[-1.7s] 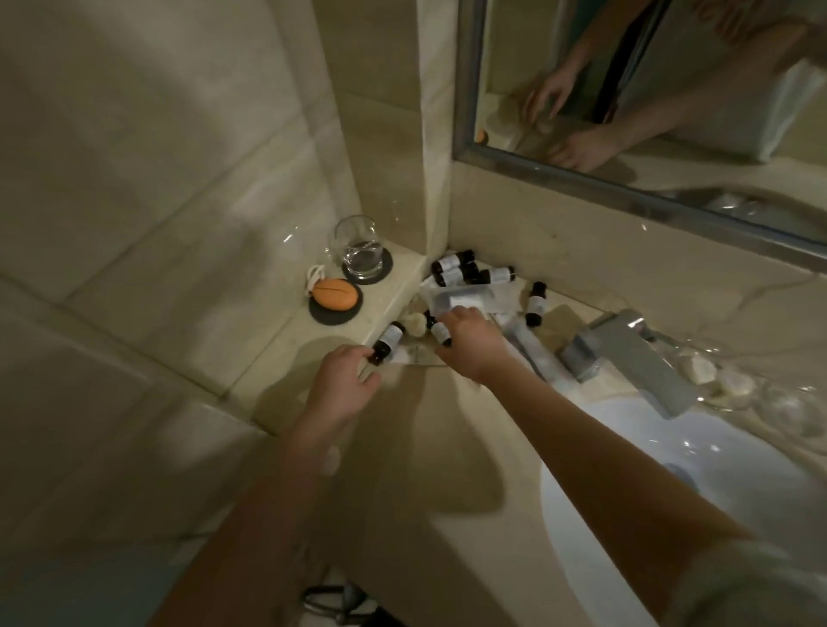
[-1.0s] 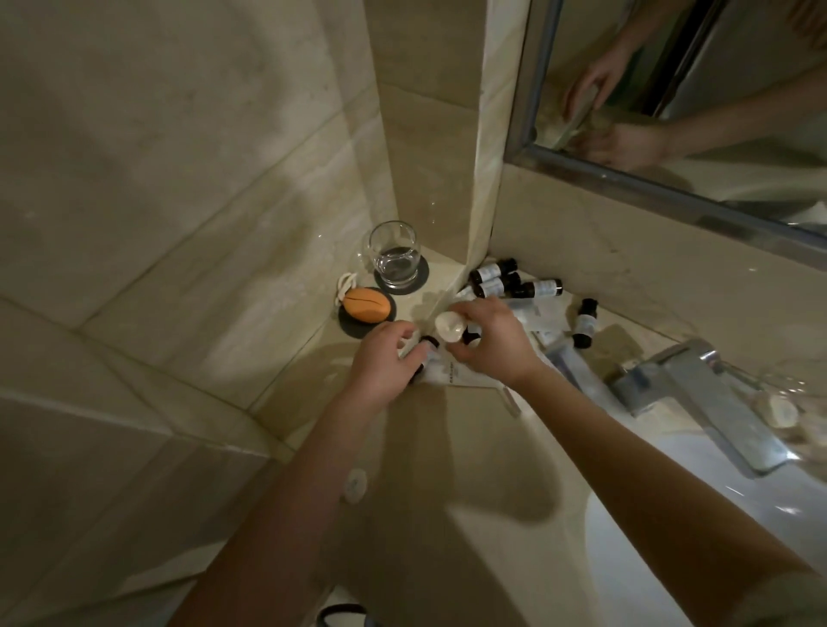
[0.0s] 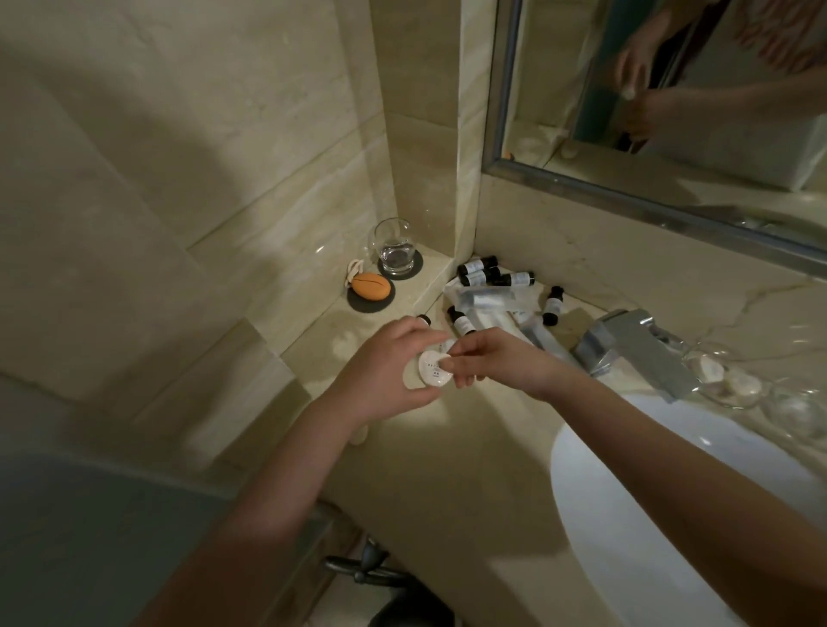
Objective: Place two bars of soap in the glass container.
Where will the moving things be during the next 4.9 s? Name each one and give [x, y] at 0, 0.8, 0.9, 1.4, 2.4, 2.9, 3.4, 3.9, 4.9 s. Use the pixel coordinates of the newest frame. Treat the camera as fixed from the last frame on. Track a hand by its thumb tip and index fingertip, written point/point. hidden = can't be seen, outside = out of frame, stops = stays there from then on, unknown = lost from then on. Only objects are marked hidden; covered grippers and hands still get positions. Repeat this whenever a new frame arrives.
round wrapped white soap: [434, 368] [335, 378] [337, 378] [337, 381] [533, 366] [792, 413] [803, 405] [793, 406] [796, 407]
round wrapped white soap: [358, 434] [358, 434] [358, 434] [365, 435] [595, 410] outside outside outside hidden
left hand: [440, 384]/[447, 334] [351, 391]/[335, 366] [351, 392]/[336, 366] [350, 392]/[335, 372] [542, 388]/[534, 352] [796, 437]/[788, 406] [807, 421]/[798, 393] [800, 423]/[792, 392] [814, 387]/[794, 362]
right hand: [439, 363]/[445, 375] [361, 441]/[351, 410] [359, 438]/[342, 411] [369, 457]/[353, 411] [589, 433]/[594, 395] outside outside/[825, 397] [813, 432]/[822, 391] outside

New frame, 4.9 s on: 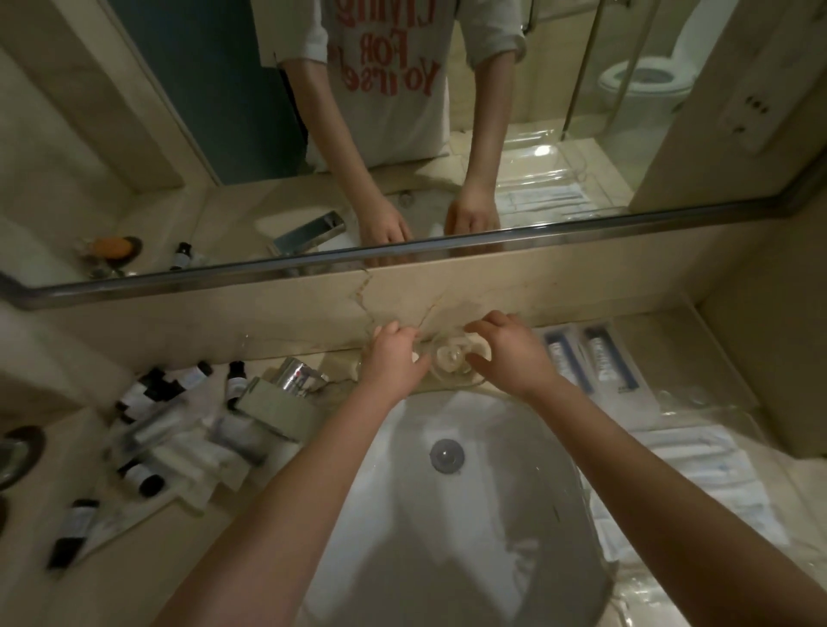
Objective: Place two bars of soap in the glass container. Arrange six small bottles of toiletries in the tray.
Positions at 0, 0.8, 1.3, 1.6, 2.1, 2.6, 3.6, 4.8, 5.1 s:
small dark bottle with white label: [72, 533] [72, 533] [72, 533] [72, 517] [99, 509] [96, 503] [448, 418] [550, 301] [549, 305]
small dark bottle with white label: [141, 477] [141, 477] [141, 477] [121, 474] [126, 469] [137, 470] [534, 430] [586, 300] [585, 302]
left hand: [428, 350]/[415, 331] [139, 555]/[131, 524] [61, 559]/[55, 532] [66, 551]/[62, 521] [75, 545]/[83, 519] [86, 513]/[85, 496] [445, 392]/[429, 415] [557, 297]/[544, 300] [556, 303]/[544, 290]
right hand: [467, 358]/[464, 327] [202, 562]/[204, 505] [119, 520]/[123, 467] [111, 484]/[134, 461] [118, 490]/[131, 473] [112, 483]/[122, 471] [534, 412]/[537, 415] [581, 295]/[578, 284] [580, 300]/[578, 285]

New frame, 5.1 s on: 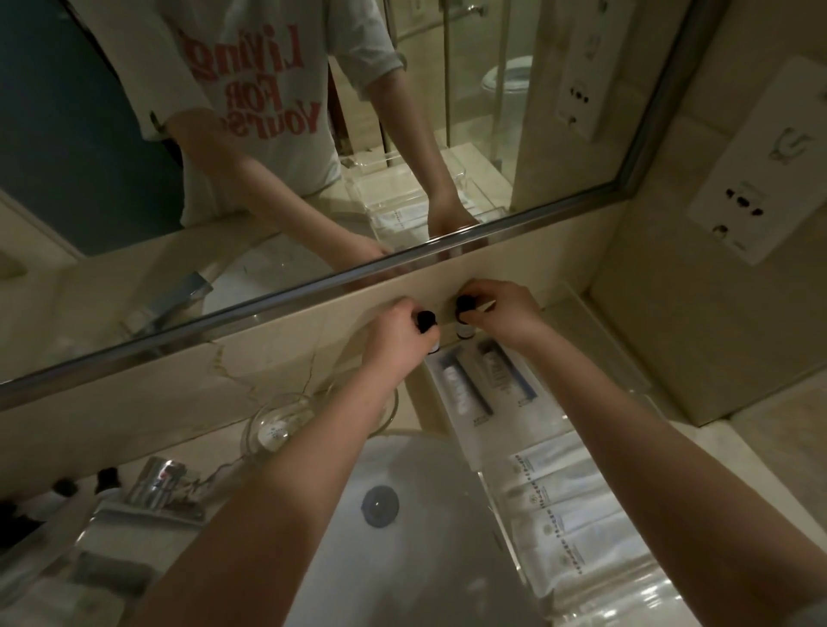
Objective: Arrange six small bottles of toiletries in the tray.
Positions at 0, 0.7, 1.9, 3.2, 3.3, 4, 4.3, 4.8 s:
small dark bottle with white label: [40, 506] [40, 506] [40, 506] [38, 507] [52, 502] [3, 504] outside [58, 624]
small dark bottle with white label: [104, 498] [104, 498] [104, 498] [92, 488] [104, 482] [34, 493] outside outside
left hand: [436, 326]/[424, 313] [430, 319]/[425, 309] [330, 448]/[320, 435] outside outside outside outside outside
right hand: [461, 317]/[456, 301] [450, 320]/[446, 305] [410, 438]/[411, 409] [69, 509]/[102, 477] [88, 503]/[116, 473] [10, 518]/[34, 486] outside [45, 626]/outside

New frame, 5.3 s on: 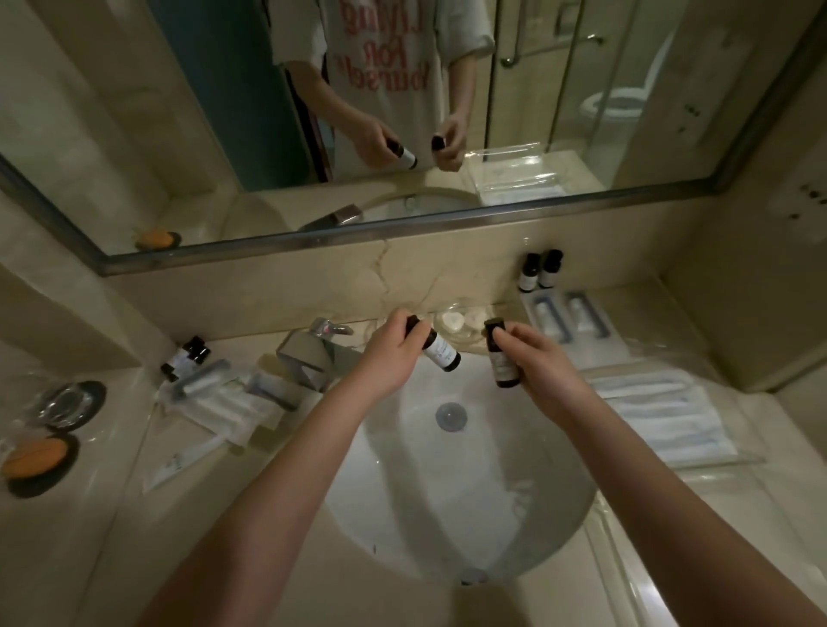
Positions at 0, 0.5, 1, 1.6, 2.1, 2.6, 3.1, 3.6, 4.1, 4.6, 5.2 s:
small dark bottle with white label: [434, 345] [538, 282] [530, 266] [528, 264] [555, 248] [612, 259] [593, 263] stops
small dark bottle with white label: [501, 353] [597, 293] [577, 264] stops
left hand: [426, 318]/[418, 330] [536, 263]/[524, 267] [527, 250]/[516, 255] [527, 250]/[517, 254] [565, 237]/[553, 232] [554, 248]/[544, 238] [537, 275]/[535, 256] [534, 272]/[532, 252] [491, 304]/[483, 276] [321, 402]/[311, 378] [158, 395]/[140, 377]
right hand: [491, 333]/[494, 345] [608, 281]/[602, 273] [578, 260]/[578, 247] [572, 264]/[572, 247] [555, 275]/[556, 252] [596, 271]/[605, 262] [583, 273]/[590, 263] [591, 276]/[605, 262] [544, 312]/[555, 294] [375, 403]/[375, 391] [207, 382]/[217, 359]

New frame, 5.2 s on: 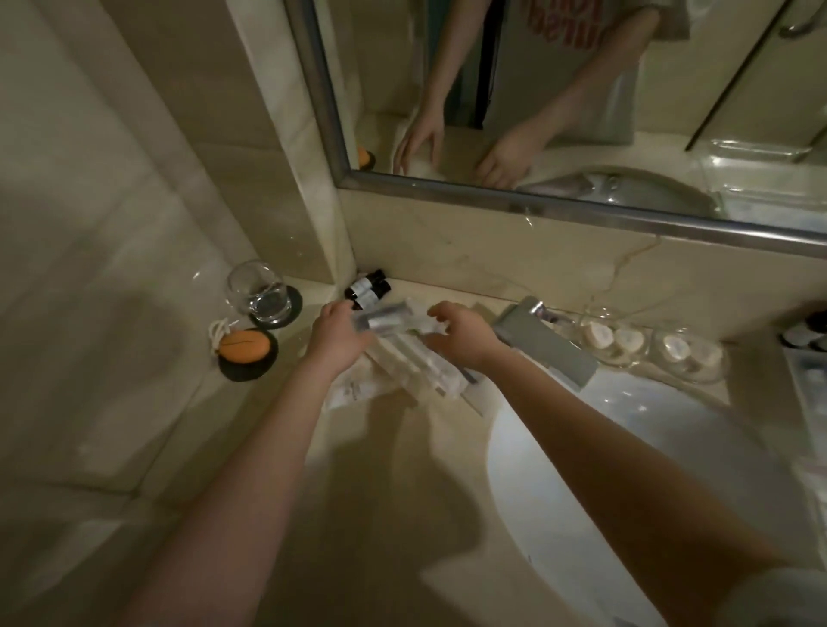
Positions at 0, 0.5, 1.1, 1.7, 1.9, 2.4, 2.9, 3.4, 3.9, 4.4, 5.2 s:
small dark bottle with white label: [364, 284] [364, 284] [360, 289] [399, 267] [433, 282] [591, 381] outside outside outside outside outside
small dark bottle with white label: [371, 297] [375, 292] [372, 308] [369, 306] [380, 309] [508, 359] [771, 407] outside outside stops
left hand: [369, 329]/[350, 303] [371, 295]/[366, 291] [371, 306]/[361, 304] [371, 313]/[362, 314] [384, 318]/[373, 316] [518, 377]/[509, 362] [789, 427]/[814, 434] outside outside outside outside
right hand: [423, 334]/[429, 311] [395, 279]/[386, 263] [366, 272]/[365, 276] [398, 275]/[408, 260] [428, 286]/[436, 272] [595, 383]/[605, 361] outside outside outside outside outside

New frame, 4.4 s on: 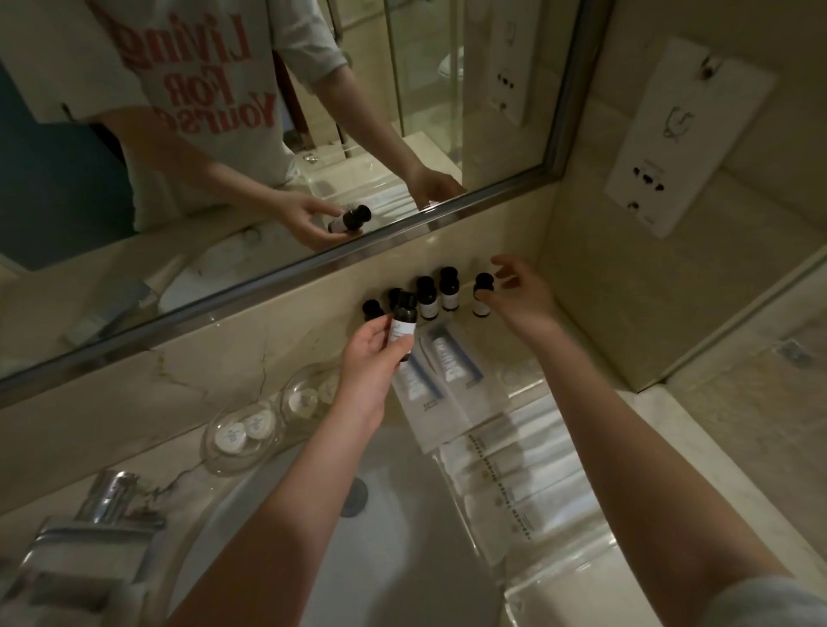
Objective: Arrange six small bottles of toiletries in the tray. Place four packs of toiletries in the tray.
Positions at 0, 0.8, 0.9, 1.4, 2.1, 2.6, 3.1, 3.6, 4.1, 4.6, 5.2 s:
small dark bottle with white label: [482, 295] [504, 265] [503, 264] [504, 261] [504, 261] [504, 261] [504, 261] [504, 261] [504, 261] hidden hidden
small dark bottle with white label: [403, 326] [408, 322] [411, 322] [450, 331] [476, 271] [478, 275] [479, 274] [477, 273] [477, 273] [477, 273] hidden
left hand: [409, 340]/[391, 315] [415, 336]/[397, 310] [418, 336]/[400, 310] [463, 347]/[436, 313] [403, 330]/[389, 293] [400, 334]/[390, 299] [392, 334]/[379, 298] [356, 388]/[331, 333] [144, 611]/[133, 548] outside outside
right hand: [479, 290]/[491, 263] [498, 263]/[495, 246] [496, 265]/[497, 244] [453, 302]/[452, 288] [474, 264]/[469, 245] [477, 270]/[469, 255] [476, 276]/[474, 245] [421, 365]/[430, 323] [189, 624]/[200, 562] outside outside/[58, 596]

